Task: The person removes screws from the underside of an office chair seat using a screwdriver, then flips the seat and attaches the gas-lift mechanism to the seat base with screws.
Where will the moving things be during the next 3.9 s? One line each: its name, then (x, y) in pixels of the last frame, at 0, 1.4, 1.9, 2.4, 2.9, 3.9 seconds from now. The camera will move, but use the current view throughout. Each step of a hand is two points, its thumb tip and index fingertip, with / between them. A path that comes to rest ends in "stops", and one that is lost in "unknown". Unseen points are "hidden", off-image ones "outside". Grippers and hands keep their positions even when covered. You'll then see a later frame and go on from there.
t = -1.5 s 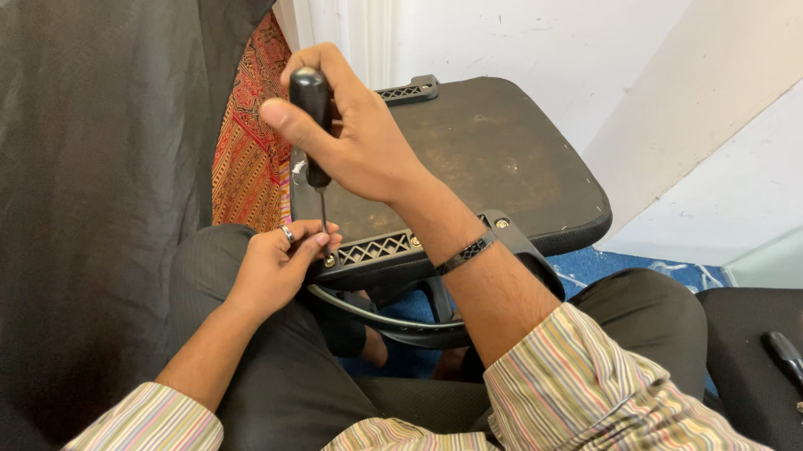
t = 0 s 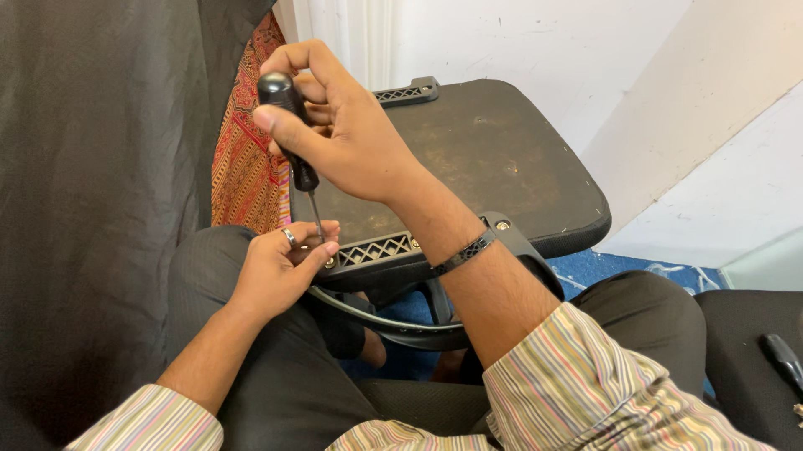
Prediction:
left hand: (328, 245)/(335, 228) (332, 252)/(337, 234) (337, 252)/(342, 235) (346, 255)/(350, 234) (341, 248)/(346, 227) (339, 243)/(340, 228)
right hand: (257, 120)/(261, 75) (252, 136)/(267, 94) (290, 83)/(270, 125) (284, 84)/(265, 104) (299, 71)/(273, 107) (275, 109)/(289, 114)

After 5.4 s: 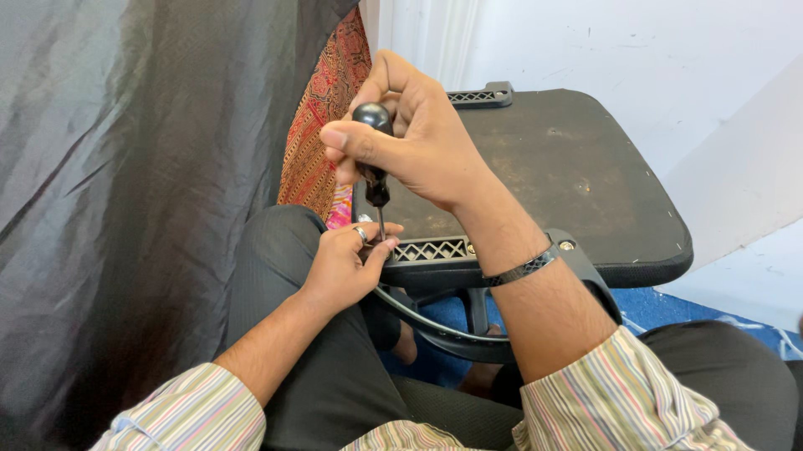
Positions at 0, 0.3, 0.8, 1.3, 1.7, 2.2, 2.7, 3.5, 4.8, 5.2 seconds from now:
black-handled screwdriver: (375, 173) (383, 166) (376, 168) (374, 171) (377, 162) (384, 165) (426, 152) (423, 165) (412, 162) (406, 158)
left hand: (392, 242)/(396, 230) (392, 242)/(398, 229) (393, 236)/(399, 221) (392, 236)/(402, 221) (387, 250)/(402, 229) (386, 255)/(398, 228) (388, 256)/(359, 213) (396, 254)/(388, 227) (394, 255)/(393, 242) (399, 255)/(388, 248)
right hand: (337, 133)/(371, 120) (391, 76)/(371, 111) (355, 98)/(364, 98) (341, 101)/(339, 92) (362, 84)/(349, 97) (368, 88)/(361, 104) (446, 57)/(423, 84) (441, 69)/(418, 90) (414, 64)/(418, 69) (438, 55)/(403, 76)

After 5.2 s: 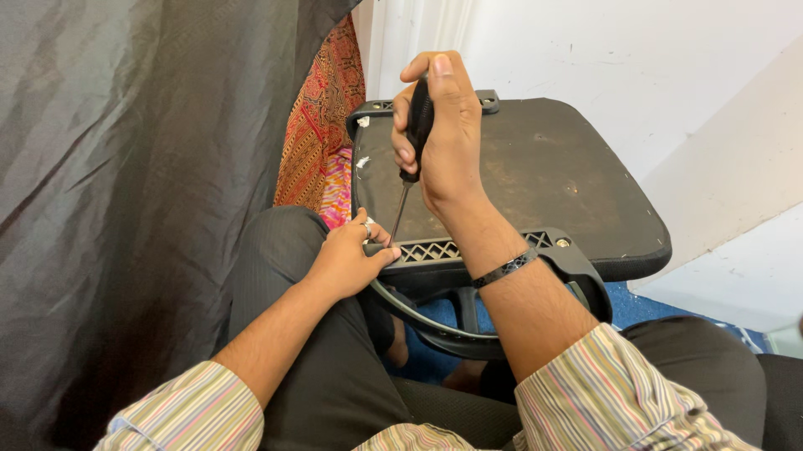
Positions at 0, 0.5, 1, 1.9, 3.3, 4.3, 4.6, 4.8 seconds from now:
black-handled screwdriver: (412, 157) (400, 160) (398, 159) (394, 158) (428, 185) (429, 177) (419, 165) (415, 164)
left hand: (396, 254)/(385, 248) (402, 296)/(390, 236) (388, 284)/(378, 240) (391, 275)/(386, 225) (370, 229)/(366, 224) (367, 218)/(369, 227) stops
right hand: (446, 61)/(411, 80) (424, 68)/(385, 83) (390, 84)/(380, 84) (390, 69)/(375, 90) (444, 185)/(431, 154) (413, 161)/(425, 129) (397, 114)/(428, 93) (410, 102)/(409, 100)

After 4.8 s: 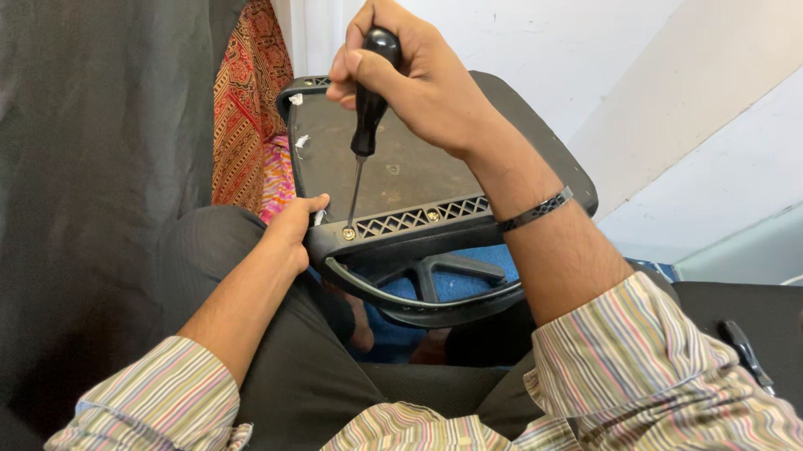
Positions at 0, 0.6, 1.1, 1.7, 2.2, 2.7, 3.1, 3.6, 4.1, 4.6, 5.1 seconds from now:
black-handled screwdriver: (366, 125) (361, 115) (371, 121) (370, 128) (368, 125) (371, 129) (372, 131) (383, 147) (378, 148) (383, 157) (377, 161)
left hand: (327, 196)/(329, 206) (330, 196)/(329, 204) (329, 196)/(328, 208) (343, 201)/(335, 213) (345, 202)/(335, 213) (349, 205)/(341, 216) (349, 205)/(337, 216) (345, 212)/(326, 221) stops
right hand: (354, 56)/(353, 54) (356, 17)/(335, 38) (387, 10)/(378, 56) (348, 29)/(345, 74) outside/(363, 45) (387, 3)/(373, 63) (370, 32)/(353, 53) (388, 143)/(395, 120) (400, 149)/(385, 114) (381, 163)/(393, 112) (385, 160)/(373, 134)

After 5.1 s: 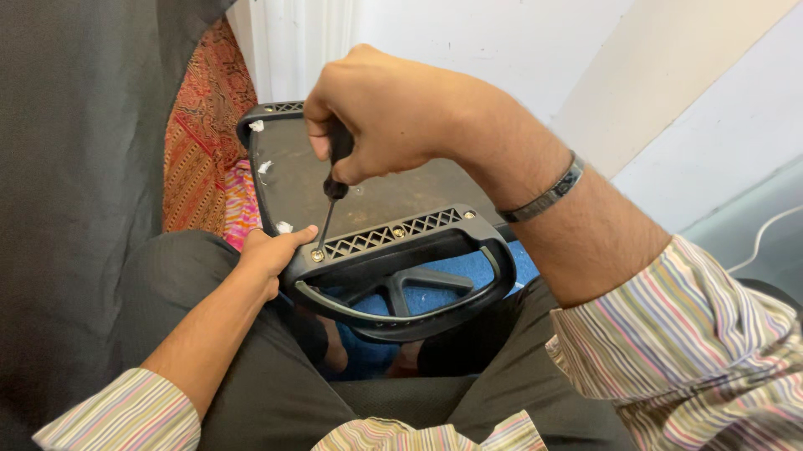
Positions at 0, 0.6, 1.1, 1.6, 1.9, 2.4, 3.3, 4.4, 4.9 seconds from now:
black-handled screwdriver: (338, 175) (333, 166) (369, 69) (477, 168) (462, 182) (468, 184) (559, 234) (642, 326) (661, 351)
black chair seat with armrests: (383, 180) (388, 175) (384, 176) (380, 162) (375, 172) (361, 185) (366, 174) (393, 282) (398, 303)
brass screw: (317, 256) (324, 255) outside stops
left hand: (312, 228)/(296, 241) (310, 228)/(303, 237) (326, 228)/(319, 244) (390, 245)/(349, 264) (410, 262)/(378, 272) (233, 180)/(182, 178) (218, 181)/(210, 186) (204, 314)/(167, 306) (208, 347)/(165, 340)
right hand: (345, 174)/(331, 150) (315, 144)/(321, 83) (338, 74)/(341, 80) (448, 165)/(469, 195) (430, 196)/(470, 199) (442, 203)/(475, 214) (517, 165)/(517, 171) (574, 324)/(585, 315) (586, 352)/(602, 341)

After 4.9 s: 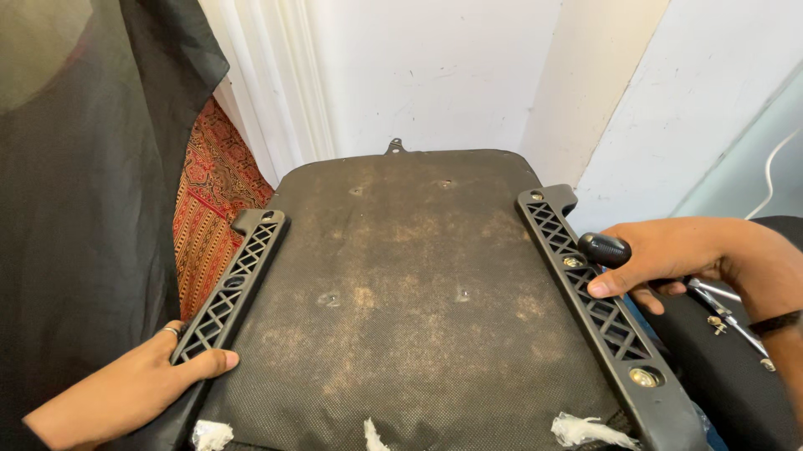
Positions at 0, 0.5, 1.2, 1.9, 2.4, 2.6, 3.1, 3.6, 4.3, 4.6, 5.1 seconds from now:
black-handled screwdriver: (659, 273) (649, 276) (563, 188) (380, 201) (392, 207) (391, 202) (379, 182) (379, 188) (374, 207) (362, 199) (317, 141)
black chair seat with armrests: (404, 294) (412, 307) (392, 324) stops
chair base with gas lift and mounting plate: (397, 148) (397, 148) (397, 148) (397, 148) (411, 136) (407, 138) (390, 141) (386, 149) (390, 163) (391, 152) (388, 154)
left hand: (231, 355)/(195, 361) (240, 354)/(197, 337) (471, 221)/(442, 201) (353, 161)/(374, 176) (387, 174)/(386, 182) (392, 164)/(391, 176) (383, 157)/(383, 158) (379, 164)/(378, 168) (380, 188)/(381, 188) (376, 177)/(370, 177) (346, 104)/(331, 110)
right hand: (584, 290)/(605, 284) (586, 303)/(608, 296) (518, 185)/(518, 164) (404, 152)/(414, 156) (448, 132)/(447, 143) (431, 148)/(429, 152) (393, 135)/(409, 133) unknown

